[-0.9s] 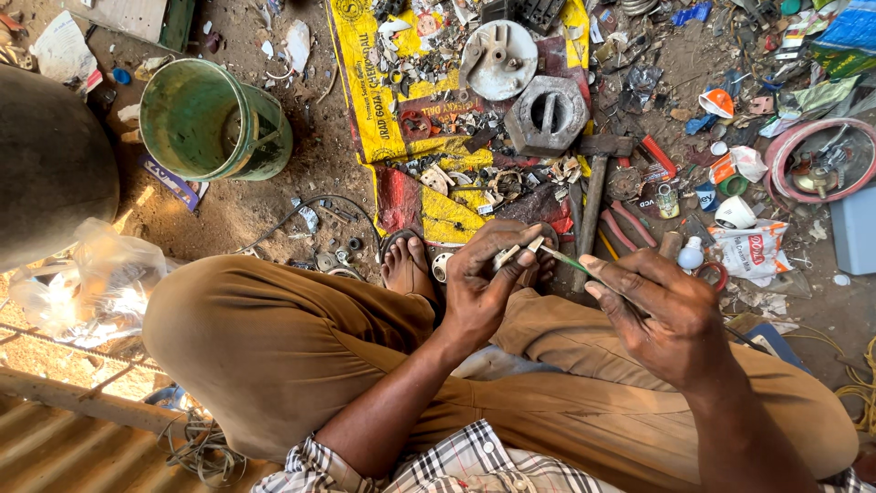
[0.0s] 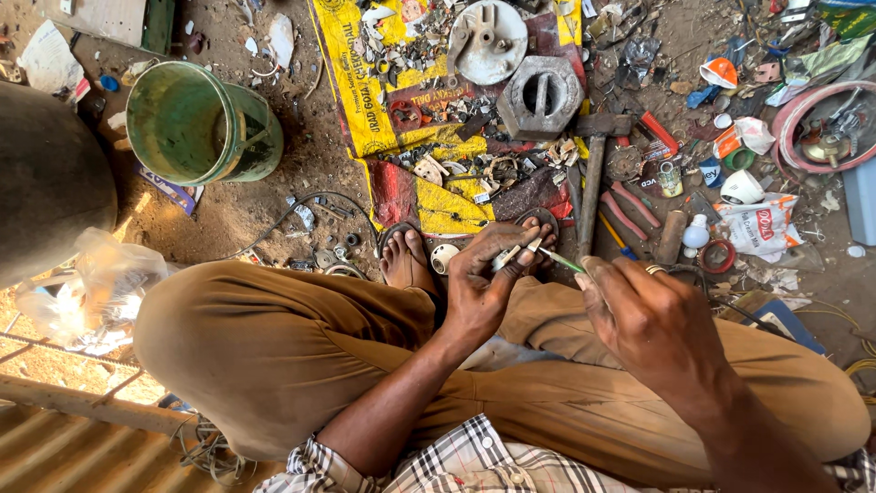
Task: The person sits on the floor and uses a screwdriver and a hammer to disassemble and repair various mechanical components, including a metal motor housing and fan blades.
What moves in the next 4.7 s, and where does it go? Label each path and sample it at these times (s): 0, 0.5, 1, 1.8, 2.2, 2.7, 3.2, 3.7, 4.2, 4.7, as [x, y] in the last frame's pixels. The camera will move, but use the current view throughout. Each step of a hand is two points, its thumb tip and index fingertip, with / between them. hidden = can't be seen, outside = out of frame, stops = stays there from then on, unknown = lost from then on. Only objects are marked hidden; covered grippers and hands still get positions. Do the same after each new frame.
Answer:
small white electrical switch: [517, 253] [523, 252] [523, 249] [524, 256] [525, 254] [525, 254] [525, 255] [532, 257] [537, 261] [540, 260]
green-handled screwdriver: [572, 266] [575, 256] [581, 259] [576, 261] [577, 263] [575, 259] [576, 258] [588, 264] [589, 268] [593, 271]
left hand: [531, 254]/[540, 232] [537, 253]/[545, 233] [531, 246]/[545, 229] [541, 256]/[549, 233] [541, 254]/[549, 233] [540, 254]/[546, 238] [541, 256]/[551, 235] [542, 255]/[555, 237] [549, 262]/[559, 240] [552, 260]/[565, 239]
right hand: [587, 292]/[587, 262] [594, 280]/[588, 257] [592, 274]/[589, 256] [590, 280]/[588, 261] [584, 283]/[588, 261] [593, 279]/[592, 256] [596, 278]/[593, 252] [590, 268]/[596, 246] [569, 269]/[578, 250] [571, 275]/[579, 250]

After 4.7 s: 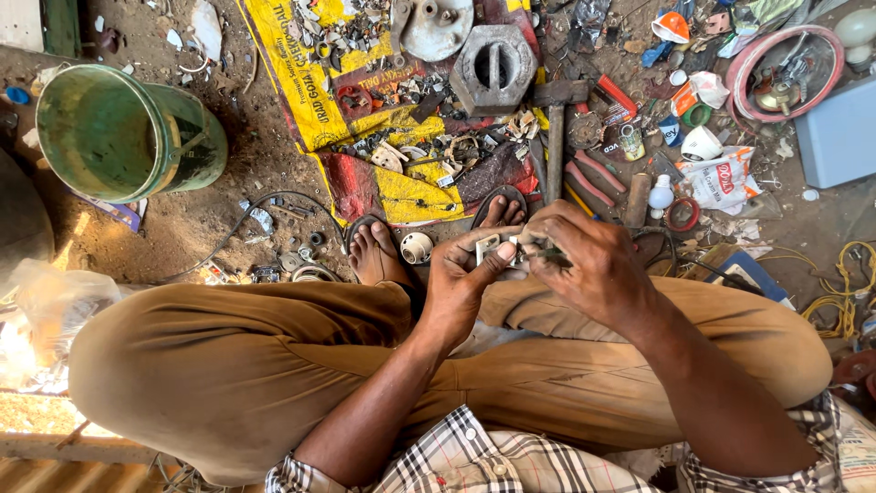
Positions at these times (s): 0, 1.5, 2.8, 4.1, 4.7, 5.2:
small white electrical switch: [498, 249] [493, 248] [474, 235] stops
green-handled screwdriver: [550, 255] [570, 242] [622, 109] [544, 232] [535, 231] [530, 228]
left hand: [510, 248]/[521, 225] [503, 249]/[513, 228] [483, 231]/[493, 210] stops
right hand: [530, 261]/[534, 235] [539, 258]/[538, 241] [608, 126]/[608, 121] [554, 246]/[543, 230] [543, 249]/[533, 233] [541, 251]/[523, 231]

